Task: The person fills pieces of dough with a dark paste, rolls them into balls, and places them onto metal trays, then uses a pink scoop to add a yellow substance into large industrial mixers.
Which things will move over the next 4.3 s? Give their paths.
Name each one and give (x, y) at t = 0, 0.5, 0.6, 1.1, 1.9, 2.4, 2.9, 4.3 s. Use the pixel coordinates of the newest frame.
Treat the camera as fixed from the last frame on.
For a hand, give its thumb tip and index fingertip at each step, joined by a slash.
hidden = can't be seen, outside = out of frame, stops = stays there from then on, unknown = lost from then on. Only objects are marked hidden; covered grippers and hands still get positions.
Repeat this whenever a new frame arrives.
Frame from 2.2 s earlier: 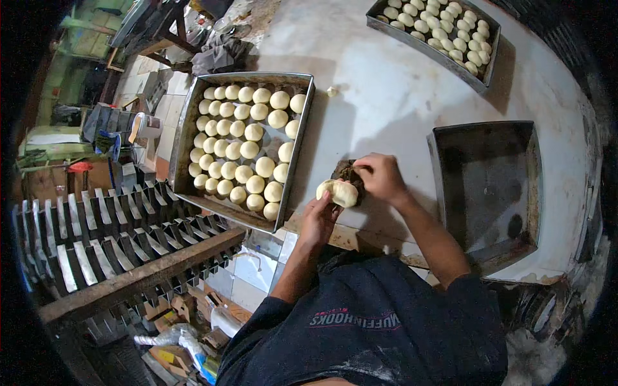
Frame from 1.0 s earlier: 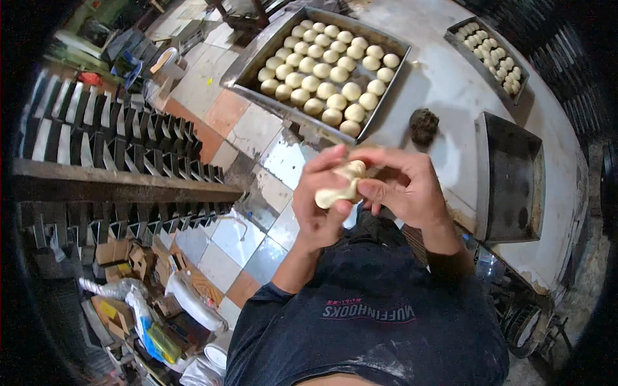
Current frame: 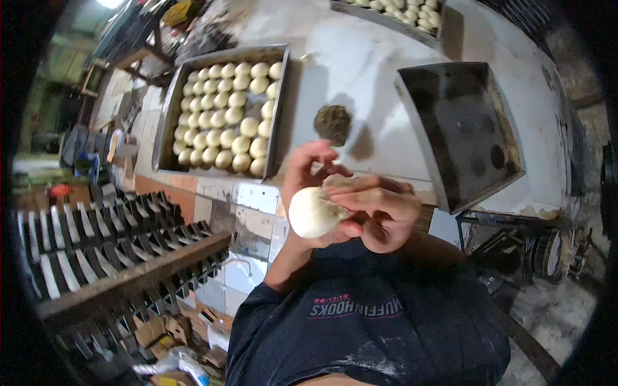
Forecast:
pale dough ball: (313, 212) (409, 132) (426, 106) (429, 100) stops
pale dough ball: (259, 148) hidden hidden hidden (289, 251) (303, 178) (298, 138) (234, 278)
left hand: (364, 231)/(322, 147) (419, 149)/(415, 137) (410, 141)/(403, 124) (263, 135)/(256, 133) (282, 257)/(269, 232) (280, 177)/(299, 170) (287, 130)/(295, 121) (232, 286)/(230, 263)
right hand: (338, 218)/(339, 202) (416, 127)/(413, 120) (431, 105)/(428, 102) (407, 113)/(407, 99) (274, 247)/(273, 237) (298, 144)/(299, 142) (332, 113)/(327, 111) (244, 289)/(233, 280)

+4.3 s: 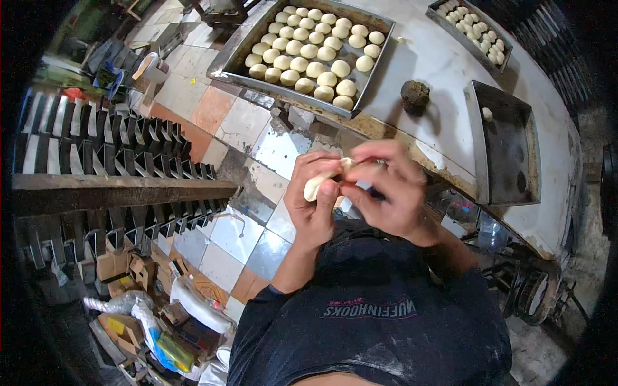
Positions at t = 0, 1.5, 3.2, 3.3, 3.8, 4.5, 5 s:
pale dough ball: (326, 179) (483, 142) (491, 142) stops
pale dough ball: (340, 69) (340, 69) (385, 137) (384, 123) (379, 95) (403, 95) (410, 81)
left hand: (333, 181)/(335, 157) (490, 146)/(487, 145) (401, 145)/(396, 137) (387, 119)/(396, 121) (383, 82)/(385, 80) (404, 86)/(406, 85) (411, 78)/(407, 69)
right hand: (345, 191)/(347, 170) (500, 135)/(499, 124) (398, 116)/(389, 121) (409, 96)/(395, 100) (409, 104)/(410, 97) (424, 100)/(424, 97) (434, 84)/(434, 73)

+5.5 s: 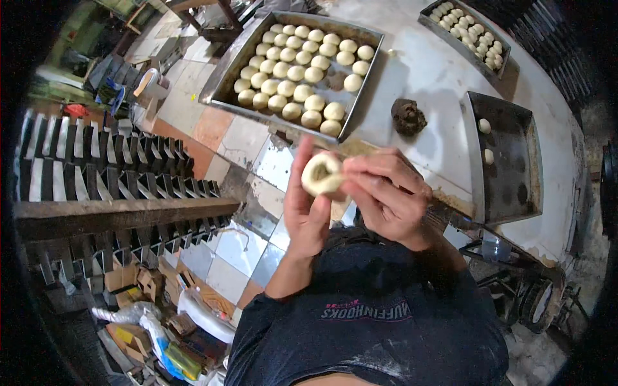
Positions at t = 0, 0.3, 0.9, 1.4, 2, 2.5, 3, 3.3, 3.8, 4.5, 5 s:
pale dough ball: (323, 175) (298, 234) (381, 195) (459, 137) (500, 136) (506, 131) stops
pale dough ball: (352, 83) (352, 83) (352, 83) (352, 83) (385, 89) (422, 97) (384, 187) (354, 174) (388, 107) (417, 105) (403, 92)
left hand: (336, 198)/(319, 148) (317, 243)/(310, 222) (391, 219)/(379, 188) (474, 144)/(462, 142) (373, 76)/(368, 75) (414, 111)/(401, 88) (378, 195)/(373, 165) (358, 176)/(365, 167) (368, 114)/(377, 112) (399, 110)/(404, 109) (385, 107)/(384, 98)
right hand: (348, 178)/(353, 162) (318, 243)/(318, 218) (392, 215)/(398, 189) (501, 145)/(496, 135) (493, 138)/(499, 129) (452, 138)/(446, 131) (383, 184)/(381, 168) (373, 151)/(366, 153) (401, 120)/(408, 111) (422, 117)/(421, 111) (407, 116)/(405, 101)

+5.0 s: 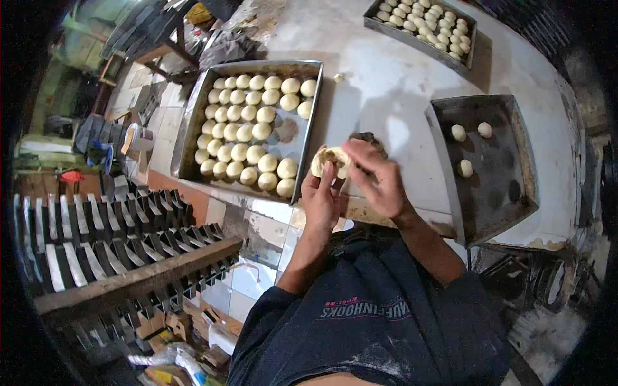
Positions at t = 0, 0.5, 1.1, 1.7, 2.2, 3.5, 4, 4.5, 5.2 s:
pale dough ball: (330, 161) (258, 273) (267, 314) (441, 211) (472, 180) (491, 161) stops
pale dough ball: (305, 110) (305, 110) (305, 110) hidden hidden (357, 209) (323, 249) (327, 195) (350, 160)
left hand: (327, 164)/(328, 149) (279, 283)/(258, 246) (299, 310)/(271, 284) (466, 243)/(451, 166) (474, 199)/(471, 192) (368, 248)/(338, 194) (317, 274)/(323, 253) (303, 193)/(322, 184) (347, 151)/(353, 144)
right hand: (350, 171)/(346, 154) (281, 271)/(280, 260) (283, 316)/(283, 308) (447, 224)/(455, 209) (484, 177)/(482, 165) (358, 231)/(353, 211) (313, 258)/(315, 254) (340, 163)/(342, 165) (381, 152)/(377, 144)

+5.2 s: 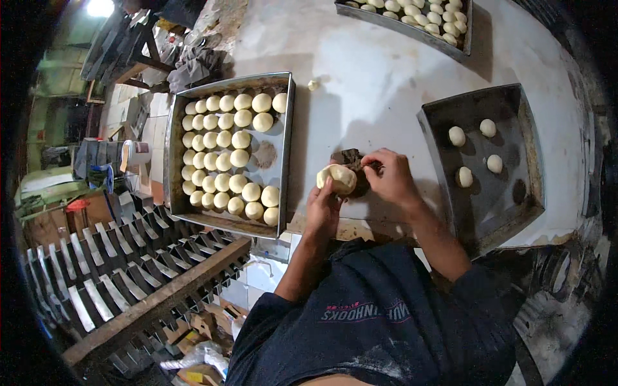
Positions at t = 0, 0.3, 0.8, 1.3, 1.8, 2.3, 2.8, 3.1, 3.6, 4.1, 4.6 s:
pale dough ball: (336, 179) (327, 177) (277, 250) (262, 340) (307, 332) (450, 206) (507, 136) (508, 128) (511, 118) stops
pale dough ball: (263, 122) (263, 122) (263, 122) (263, 122) (263, 122) (263, 122) (263, 122) (263, 122) (261, 116) (351, 251) (302, 298)
left hand: (328, 176)/(336, 164) (336, 176)/(338, 158) (301, 258)/(269, 238) (283, 334)/(266, 331) (299, 348)/(315, 327) (483, 211)/(468, 196) (473, 178)/(472, 162) (393, 141)/(391, 131) (265, 106)/(254, 121) (352, 255)/(319, 223) (303, 301)/(301, 283)
right hand: (367, 169)/(364, 161) (350, 180)/(340, 164) (288, 264)/(289, 253) (274, 346)/(271, 337) (325, 334)/(320, 328) (481, 226)/(480, 214) (509, 134)/(504, 130) (493, 124)/(502, 109) (492, 149)/(493, 136) (357, 255)/(353, 236) (300, 289)/(299, 280)

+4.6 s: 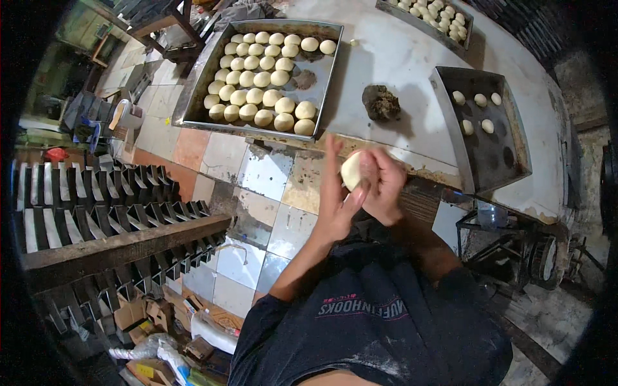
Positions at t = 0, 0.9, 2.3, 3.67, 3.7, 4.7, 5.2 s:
pale dough ball: (354, 171) (366, 84) (310, 153) (533, 96) (533, 92) (503, 127) (514, 108)
left hand: (356, 173)/(354, 153) (353, 88)/(357, 86) (312, 156)/(307, 138) (507, 120)/(495, 99) (512, 118)/(496, 92) (427, 80)/(425, 73) (317, 42)/(312, 52)
right hand: (354, 158)/(352, 150) (388, 106)/(385, 101) (340, 153)/(336, 141) (512, 126)/(517, 112) (513, 126)/(518, 112) (497, 129)/(499, 123) (482, 113)/(481, 103)

